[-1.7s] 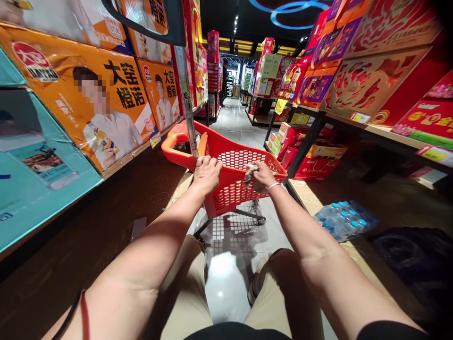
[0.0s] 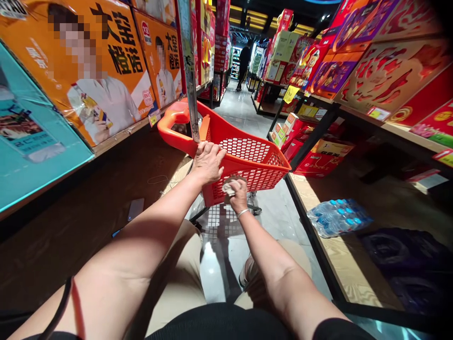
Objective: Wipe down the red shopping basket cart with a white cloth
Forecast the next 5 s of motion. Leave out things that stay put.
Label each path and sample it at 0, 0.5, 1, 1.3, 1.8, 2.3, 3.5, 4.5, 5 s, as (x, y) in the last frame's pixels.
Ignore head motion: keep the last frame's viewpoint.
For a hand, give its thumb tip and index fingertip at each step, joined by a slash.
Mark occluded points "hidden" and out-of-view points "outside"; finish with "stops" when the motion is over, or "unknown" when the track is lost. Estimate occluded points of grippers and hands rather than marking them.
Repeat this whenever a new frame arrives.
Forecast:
white cloth: (229, 189) (229, 197) (252, 189) (249, 158) (277, 170) (250, 168) (261, 181) (242, 189) (242, 197)
left hand: (223, 167)/(226, 152) (224, 167)/(225, 152) (216, 165)/(222, 152) (216, 166)/(221, 153) (217, 165)/(219, 152) (222, 171)/(230, 156) (228, 173)/(232, 159) stops
right hand: (231, 193)/(230, 184) (227, 195)/(230, 188) (249, 181)/(255, 180) (243, 166)/(249, 152) (274, 172)/(271, 164) (252, 170)/(245, 159) (254, 184)/(262, 174) (240, 190)/(248, 184) (242, 193)/(249, 192)

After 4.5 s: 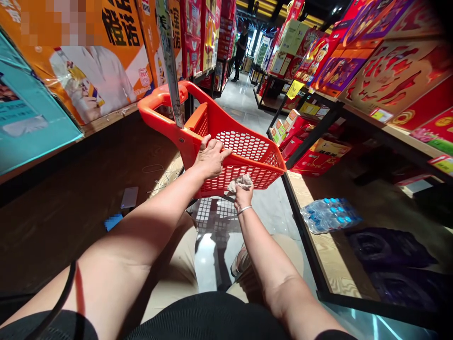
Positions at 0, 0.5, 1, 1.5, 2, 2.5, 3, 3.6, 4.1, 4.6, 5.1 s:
white cloth: (240, 183) (239, 191) (265, 161) (256, 161) (259, 165) (234, 161) (245, 163) (275, 171) (250, 168) (263, 176) (242, 169)
left hand: (220, 163)/(231, 152) (219, 164)/(229, 152) (218, 164)/(227, 153) (220, 166)/(228, 153) (220, 166)/(228, 153) (220, 168)/(227, 153) (222, 167)/(228, 153) (222, 164)/(229, 151) (232, 172)/(242, 159) (232, 170)/(242, 159) (228, 170)/(239, 159)
right hand: (238, 184)/(246, 178) (240, 187)/(246, 187) (256, 173)/(257, 160) (253, 167)/(250, 161) (260, 172)/(261, 158) (241, 166)/(233, 155) (244, 168)/(244, 157) (271, 175)/(273, 167) (254, 175)/(251, 162) (266, 183)/(263, 168) (247, 177)/(242, 163)

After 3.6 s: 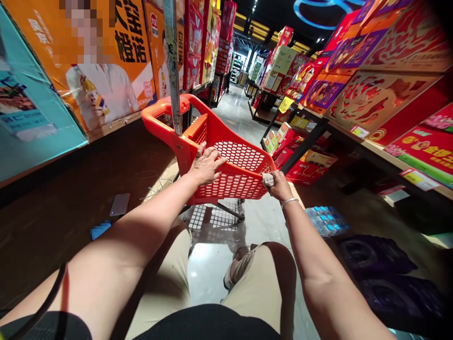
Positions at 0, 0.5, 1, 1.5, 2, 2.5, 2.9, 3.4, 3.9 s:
white cloth: (268, 179) (245, 176) (258, 183) (238, 177) (253, 185) (246, 194) (252, 182) (263, 180) (242, 178)
left hand: (219, 172)/(226, 159) (229, 179)/(238, 167) (228, 178)/(237, 168) (225, 178)/(235, 167) (227, 176)/(236, 165) (225, 172)/(235, 164) (224, 173)/(235, 165) (224, 174)/(234, 165) (222, 176)/(233, 168)
right hand: (265, 183)/(267, 176) (249, 182)/(246, 170) (260, 190)/(257, 177) (243, 184)/(238, 171) (253, 193)/(249, 182) (238, 204)/(237, 206) (248, 196)/(242, 196) (260, 190)/(256, 180) (243, 185)/(240, 174)

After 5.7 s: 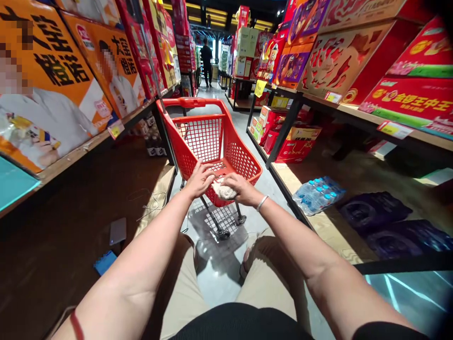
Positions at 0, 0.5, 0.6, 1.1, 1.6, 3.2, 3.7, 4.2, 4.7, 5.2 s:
red shopping basket cart: (214, 156) (208, 157) (206, 157) (205, 159) (206, 159) (205, 158) (203, 157) stops
white cloth: hidden (228, 188) (223, 189) (238, 177) (236, 182) (238, 195) (236, 184) (235, 171) (213, 185) (220, 187)
left hand: (213, 177)/(216, 178) (213, 179)/(214, 181) (211, 180)/(211, 180) (203, 179)/(205, 178) (206, 179)/(206, 182) (216, 192)/(211, 193) (213, 192)/(206, 193) (207, 190)/(205, 193) (203, 191)/(201, 193) (190, 188)/(195, 178)

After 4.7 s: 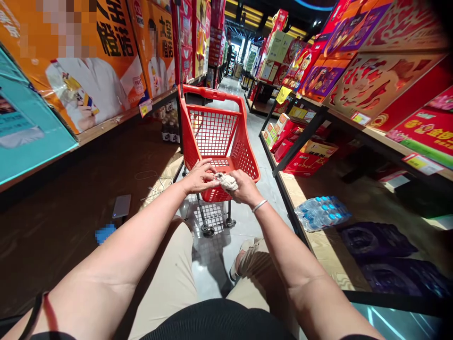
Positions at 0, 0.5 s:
left hand: (217, 184)/(214, 186) (204, 179)/(210, 170)

